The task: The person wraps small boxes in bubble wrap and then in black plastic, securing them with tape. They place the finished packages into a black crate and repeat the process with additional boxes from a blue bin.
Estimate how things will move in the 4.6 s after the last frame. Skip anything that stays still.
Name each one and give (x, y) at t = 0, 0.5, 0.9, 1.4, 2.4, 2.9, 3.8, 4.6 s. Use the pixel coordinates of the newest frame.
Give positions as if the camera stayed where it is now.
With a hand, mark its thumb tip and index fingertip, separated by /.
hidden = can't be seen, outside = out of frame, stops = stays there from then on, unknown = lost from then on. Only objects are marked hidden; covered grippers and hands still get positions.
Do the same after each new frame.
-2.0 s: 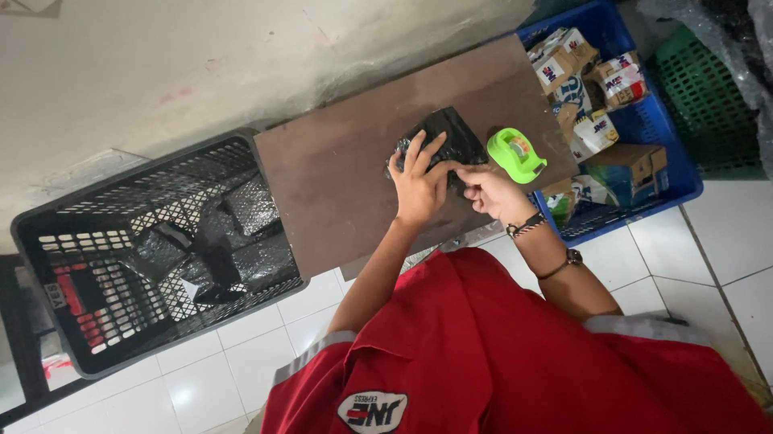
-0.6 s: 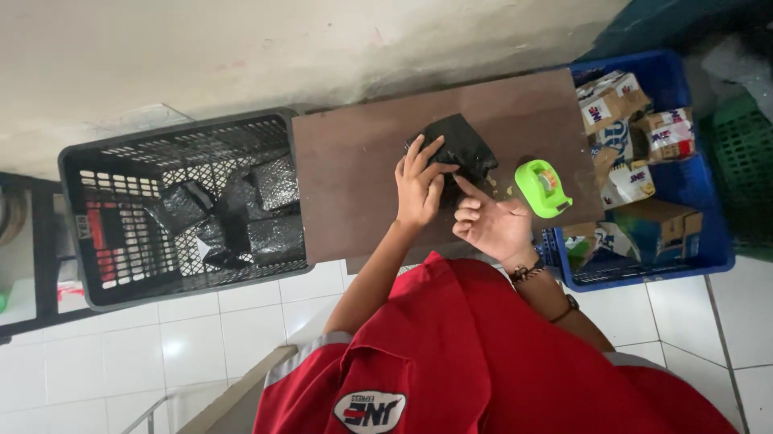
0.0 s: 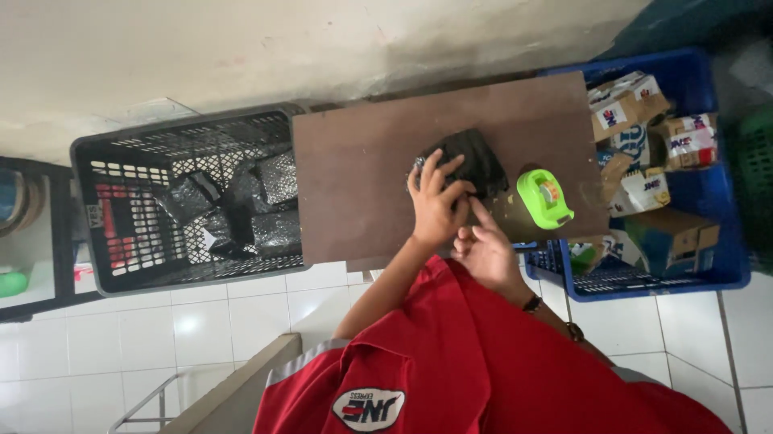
black plastic-wrapped package with white label: (464, 169) (441, 168) (414, 166) (392, 206) (231, 219) (219, 190) (214, 181) (214, 181)
left hand: (462, 197)/(469, 190) (437, 182)/(432, 153) (409, 180)/(376, 161) (380, 218)/(337, 209) (199, 240)/(180, 243) (192, 207)/(178, 209) (215, 231)/(222, 222) (453, 306)/(461, 286)
right hand: (477, 226)/(469, 199) (471, 182)/(497, 154) (424, 193)/(446, 154) (412, 199)/(416, 177) (228, 231)/(240, 195) (218, 206)/(230, 178) (217, 229)/(219, 225) (502, 360)/(499, 338)

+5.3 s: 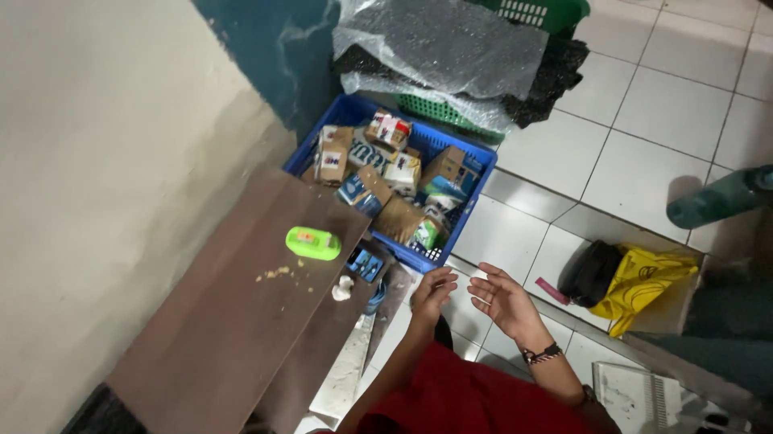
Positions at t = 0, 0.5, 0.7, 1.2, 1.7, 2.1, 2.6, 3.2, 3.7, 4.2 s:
clear bubble wrap sheet: (444, 46) (444, 46) (444, 46) (438, 46) (415, 47) (420, 50) (424, 63) (471, 85) (507, 119) (457, 177)
left hand: (450, 286)/(448, 269) (455, 184)/(457, 174) (465, 157)/(467, 148) (464, 149)/(464, 142) (431, 88)/(417, 76) (433, 57)/(415, 35) (450, 19)/outside (466, 91)/(475, 56) (529, 176)/(530, 148) (406, 284)/(420, 231)
right hand: (491, 276)/(481, 266) (498, 166)/(489, 162) (508, 119)/(502, 114) (518, 94)/(515, 91) (488, 103)/(477, 94) (445, 123)/(451, 94) (433, 74)/(443, 36) (482, 40)/(461, 38) (536, 32)/(484, 52) (486, 122)/(426, 101)

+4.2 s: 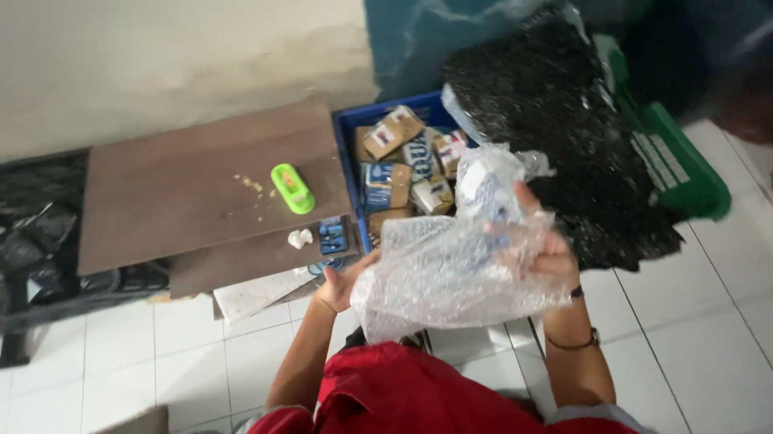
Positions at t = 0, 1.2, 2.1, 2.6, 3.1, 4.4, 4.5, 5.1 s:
clear bubble wrap sheet: (459, 259) (122, 258) (103, 189) (133, 179) (119, 177) (145, 178) (136, 181) (172, 180)
left hand: (321, 273)/(386, 252) outside outside (52, 147)/(24, 125) outside (46, 222)/(32, 199) (66, 227)/(55, 202) (166, 265)/(172, 236)
right hand: (530, 265)/(517, 186) (178, 223)/(200, 175) (135, 146)/(119, 144) (104, 154)/(111, 128) (107, 155)/(111, 127) (50, 148)/(47, 124) (47, 148)/(43, 128) (209, 259)/(217, 247)

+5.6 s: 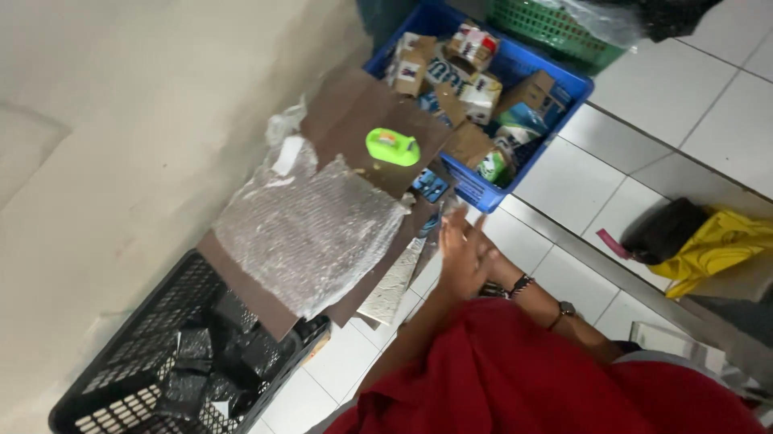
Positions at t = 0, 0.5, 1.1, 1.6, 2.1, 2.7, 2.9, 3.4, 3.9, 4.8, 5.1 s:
small cardboard box with Padi print and JNE tape: (472, 47) (472, 47) (472, 47) (472, 47) (460, 73) (483, 56) (518, 66) (497, 136) (428, 204) (313, 201) (316, 199)
left hand: (495, 252)/(484, 216) (527, 180)/(524, 157) (492, 121)/(481, 98) (486, 62)/(480, 39) (490, 35)/(481, 27) (495, 57)/(482, 52) (517, 52)/(484, 47) (530, 87)/(468, 105) (418, 212)/(385, 223) (278, 217)/(272, 239) (276, 214)/(256, 232)
right hand: (461, 231)/(446, 218) (571, 157)/(529, 154) (549, 74)/(529, 74) (511, 46)/(502, 49) (470, 45)/(477, 33) (482, 21)/outside (521, 26)/(526, 13) (541, 95)/(509, 93) (438, 159)/(395, 152) (282, 176)/(287, 175) (249, 162)/(248, 157)

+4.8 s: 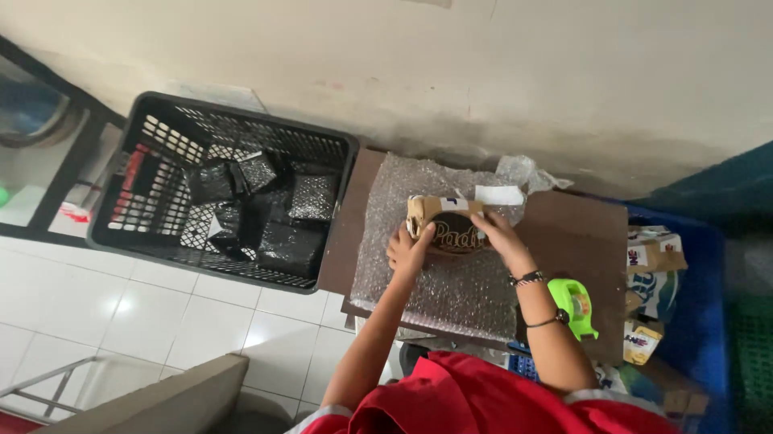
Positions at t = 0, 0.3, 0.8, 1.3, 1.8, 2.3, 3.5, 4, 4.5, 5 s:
clear bubble wrap sheet: (441, 247) (441, 247) (441, 243) (442, 249) (448, 243) (455, 256) (448, 234) (449, 218) (456, 208) (456, 208)
small cardboard box with Padi print and JNE tape: (447, 224) (450, 222) (448, 223) (451, 221) (453, 223) (449, 245) (452, 215) (448, 213) (447, 207) (445, 206)
left hand: (433, 229)/(405, 221) (438, 230)/(410, 210) (433, 236)/(408, 212) (436, 237)/(412, 209) (432, 252)/(413, 223) (430, 263)/(412, 236) (435, 293)/(445, 283) (423, 243)/(421, 240) (422, 230)/(422, 220) (430, 217)/(431, 211)
right hand: (476, 217)/(476, 213) (476, 174)/(478, 165) (452, 172)/(456, 168) (456, 195)/(461, 189) (466, 224)/(464, 186) (453, 259)/(444, 215) (465, 236)/(447, 221) (442, 278)/(445, 247) (454, 221)/(462, 213) (442, 221)/(449, 212)

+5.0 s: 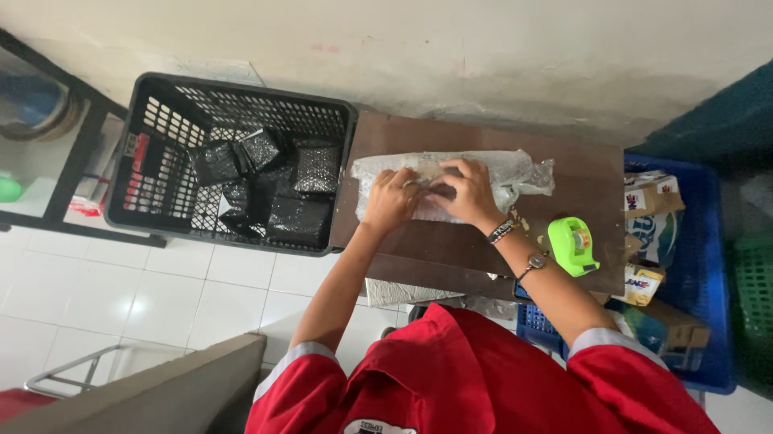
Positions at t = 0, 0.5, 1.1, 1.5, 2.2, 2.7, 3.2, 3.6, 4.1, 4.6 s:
clear bubble wrap sheet: (444, 183) (449, 186) (450, 188) (450, 175) (506, 198) (520, 189) (538, 176) (537, 183) (555, 198) (560, 215)
small cardboard box with Padi print and JNE tape: (432, 183) (434, 186) (440, 187) (433, 185) (504, 217) (523, 199) (540, 188) (532, 197) (549, 208) (554, 221)
left hand: (418, 196)/(419, 189) (417, 198)/(416, 195) (423, 206)/(429, 169) (413, 204)/(411, 164) (470, 245)/(464, 191) (494, 224)/(497, 187) (550, 213)/(531, 165) (547, 199)/(524, 174) (552, 205)/(538, 192) (560, 218)/(566, 194)
right hand: (431, 198)/(437, 189) (427, 188)/(432, 178) (482, 165)/(486, 159) (466, 212)/(480, 195) (525, 230)/(540, 205) (527, 211)/(547, 183) (540, 197)/(566, 166) (524, 204)/(570, 164) (578, 179)/(599, 164) (600, 138)/(601, 136)

